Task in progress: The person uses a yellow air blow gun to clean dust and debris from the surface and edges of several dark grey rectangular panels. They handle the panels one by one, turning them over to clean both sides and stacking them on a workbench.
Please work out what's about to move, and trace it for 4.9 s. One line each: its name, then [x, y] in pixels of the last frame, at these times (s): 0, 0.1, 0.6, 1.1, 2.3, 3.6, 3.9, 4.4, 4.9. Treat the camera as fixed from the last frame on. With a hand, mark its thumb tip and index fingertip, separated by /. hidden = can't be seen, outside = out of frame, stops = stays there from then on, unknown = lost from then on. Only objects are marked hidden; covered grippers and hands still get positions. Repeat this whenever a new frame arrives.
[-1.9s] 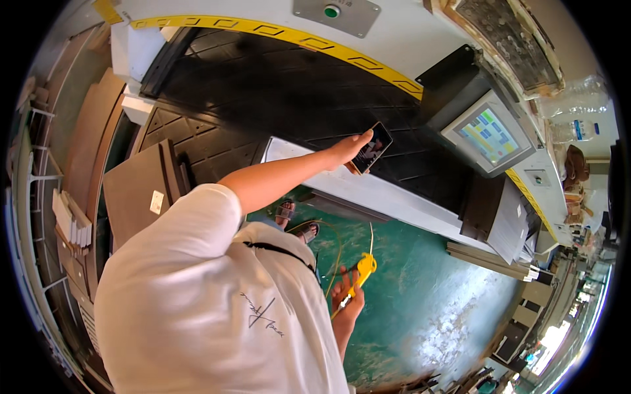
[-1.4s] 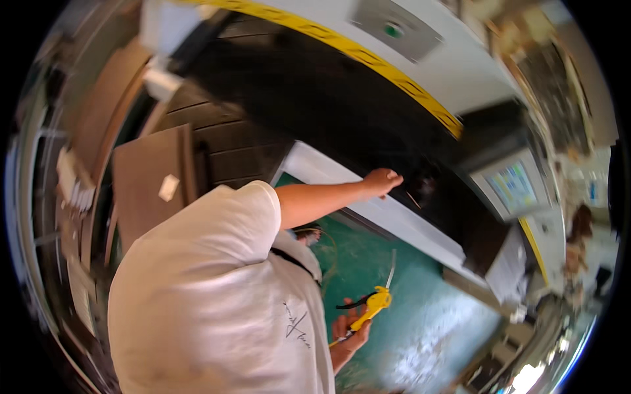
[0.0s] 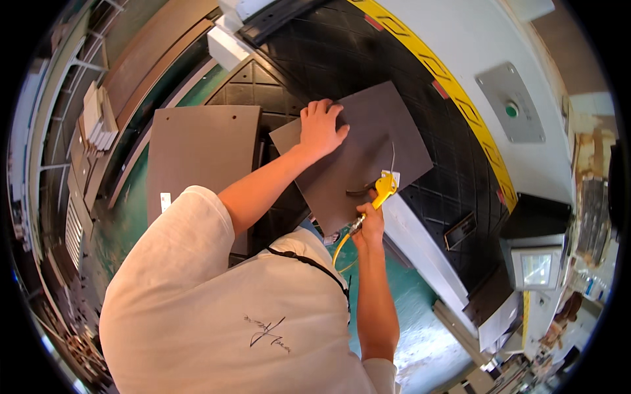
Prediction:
yellow air blow gun: [385, 187] [387, 189] [408, 197] [407, 153] [355, 234] [425, 223] [299, 165] [302, 169] [296, 170]
plain dark grey panel with label: [353, 155] [361, 152] [365, 151] [357, 152] [352, 128] [383, 163] [383, 163] [375, 160] [377, 162]
small metal scraper blade: hidden hidden hidden hidden hidden hidden hidden [417, 135] [436, 149]
left hand: [346, 129]/[341, 108] [346, 129]/[341, 106] [348, 113]/[349, 96] [324, 108]/[326, 104] [323, 101]/[321, 76] [351, 222]/[379, 207] [327, 187]/[335, 180] [317, 185]/[305, 183] [318, 186]/[307, 193]
right hand: [360, 206]/[368, 187] [364, 207]/[371, 190] [393, 203]/[393, 204] [400, 170]/[406, 166] [349, 253]/[344, 250] [397, 229]/[414, 210] [551, 163]/[579, 155] [413, 140]/[418, 139] [442, 142]/[442, 143]

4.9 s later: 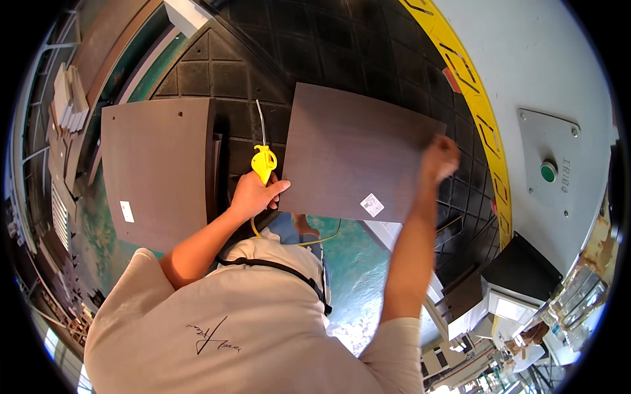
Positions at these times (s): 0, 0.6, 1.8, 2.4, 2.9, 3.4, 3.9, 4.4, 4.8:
yellow air blow gun: [263, 163] [270, 163] [286, 95] [280, 96] [278, 83] [276, 82] [280, 87] stops
plain dark grey panel with label: [360, 153] [366, 154] [361, 150] [359, 151] [354, 141] stops
small metal scraper blade: [432, 142] [289, 102] [281, 180] [366, 137] [424, 110] [400, 176] [372, 236] [345, 210] [368, 182]
left hand: [287, 183]/[276, 189] [291, 184]/[280, 189] [302, 127]/[272, 118] [298, 126]/[269, 123] [298, 97]/[272, 118] [295, 97]/[271, 115] [301, 100]/[275, 119] [302, 99]/[277, 115] [303, 98]/[281, 118]
right hand: [441, 136]/[440, 136] [304, 99]/[305, 97] [299, 181]/[292, 170] [340, 140]/[343, 140] [434, 115]/[432, 110] [404, 212]/[404, 210] [379, 240]/[377, 239] [348, 220]/[346, 216] [343, 188]/[345, 186]

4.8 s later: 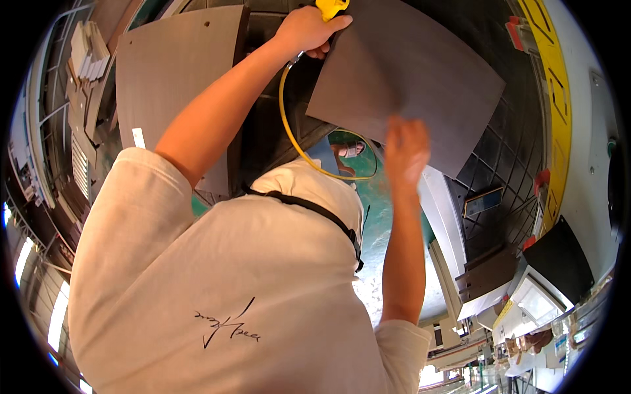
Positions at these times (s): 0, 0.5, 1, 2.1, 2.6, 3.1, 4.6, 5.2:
small metal scraper blade: [416, 125] [450, 90] [477, 61] [418, 55] [396, 6] hidden [366, 144] [373, 143]
left hand: [352, 21]/[324, 42] [349, 25]/[322, 44] [348, 22]/[321, 43] [354, 23]/[327, 45] [354, 26]/[328, 49] [346, 34]/[330, 42] [357, 42]/[324, 39] [359, 43]/[325, 39]
right hand: [389, 126]/[391, 125] [353, 107]/[354, 102] [485, 67]/[485, 62] [432, 56]/[431, 56] [408, 14]/[403, 14] [372, 35]/[373, 34] [368, 146]/[366, 148] [377, 143]/[378, 150]

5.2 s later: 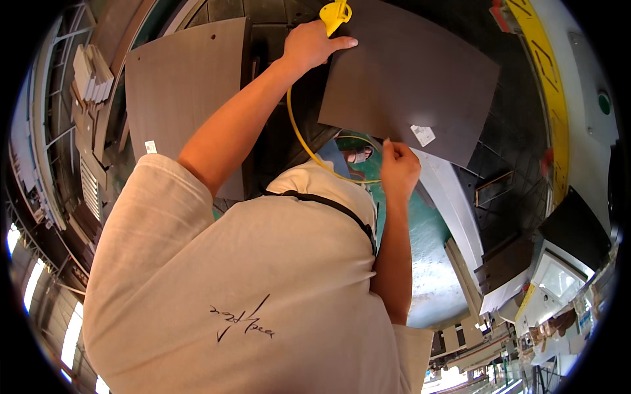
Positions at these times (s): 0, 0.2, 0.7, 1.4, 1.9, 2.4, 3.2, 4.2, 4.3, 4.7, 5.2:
yellow air blow gun: [335, 16] [330, 23] [350, 50] [408, 227] [403, 241] [419, 242] [420, 238] [403, 176] [400, 186] [430, 214] [396, 161]
plain dark grey panel with label: [409, 85] [408, 83] [430, 92] [418, 81] [420, 88] [405, 79] [378, 80] [409, 68] stops
left hand: [357, 46]/[324, 46] [352, 49]/[322, 59] [361, 80]/[332, 78] [369, 137]/[393, 101] [382, 126]/[422, 115] [402, 55]/[412, 35] [363, 84]/[377, 54] [350, 123]/[361, 93] [345, 118]/[350, 84] [337, 113]/[315, 65] [340, 112]/[318, 68]
right hand: [386, 139]/[387, 146] [428, 163]/[434, 160] unknown

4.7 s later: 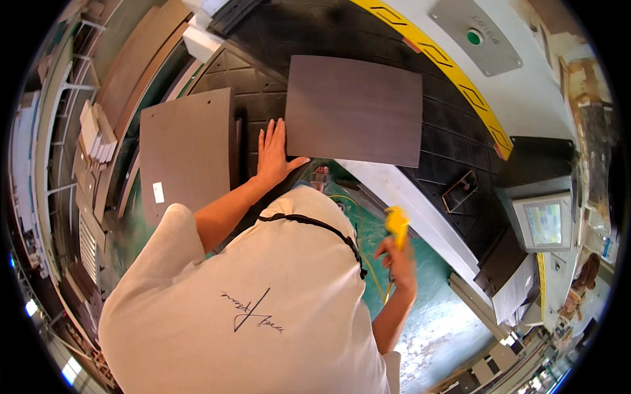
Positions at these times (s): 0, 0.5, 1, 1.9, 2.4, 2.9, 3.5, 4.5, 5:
yellow air blow gun: [397, 225] [354, 182] [414, 216] [385, 252] [407, 316] [388, 356] [472, 313] [495, 311] [456, 306]
plain dark grey panel with label: [354, 110] [354, 110] [357, 111] [397, 180] [453, 267] [432, 310] [498, 292] [511, 271] [507, 274]
left hand: [305, 158]/[283, 121] [307, 157]/[286, 123] [344, 151]/[363, 132] [363, 166]/[377, 128] [474, 241]/[487, 209] [457, 287]/[471, 269] [494, 283]/[502, 257] [507, 267]/[509, 242] [456, 267]/[456, 255]
right hand: [384, 239]/[383, 235] [359, 194]/[357, 190] [396, 225]/[393, 223] [372, 241]/[380, 224] [394, 298]/[399, 295] [393, 338]/[400, 329] [471, 308]/[472, 305] [496, 304]/[497, 301] [448, 298]/[452, 293]

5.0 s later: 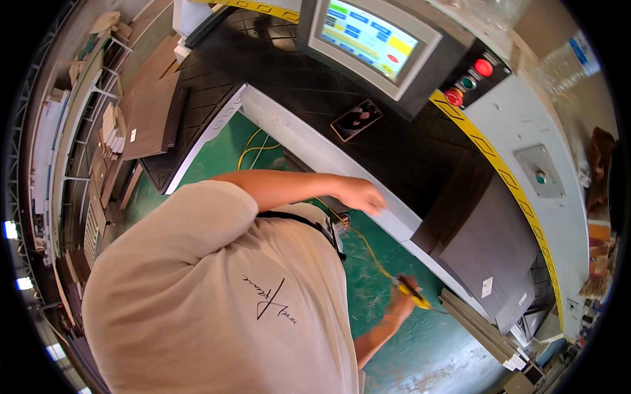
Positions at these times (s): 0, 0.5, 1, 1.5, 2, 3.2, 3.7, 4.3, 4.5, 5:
yellow air blow gun: [414, 295] [328, 188] [206, 123] [270, 117] [293, 143] [238, 157] [216, 127] [264, 114] [260, 140] [268, 108]
dark grey panel with corner holes: [153, 116] [159, 117] [173, 113] [225, 89] [247, 90] [244, 87] stops
left hand: [375, 213]/[381, 204] [153, 107]/[148, 107] [157, 109]/[148, 110] [221, 72]/[218, 67] [225, 93]/[223, 81] [208, 99]/[207, 92] [208, 101]/[208, 93] [228, 94]/[221, 83] [232, 89]/[225, 77] [232, 95]/[234, 82]
right hand: [400, 283]/[406, 277] [302, 197]/[308, 191] [200, 132]/[201, 130] [254, 128]/[258, 127] [276, 154]/[284, 157] [231, 164]/[246, 168] [214, 129]/[228, 139] [253, 125]/[256, 134] [254, 140]/[269, 144] [269, 107]/[269, 120]

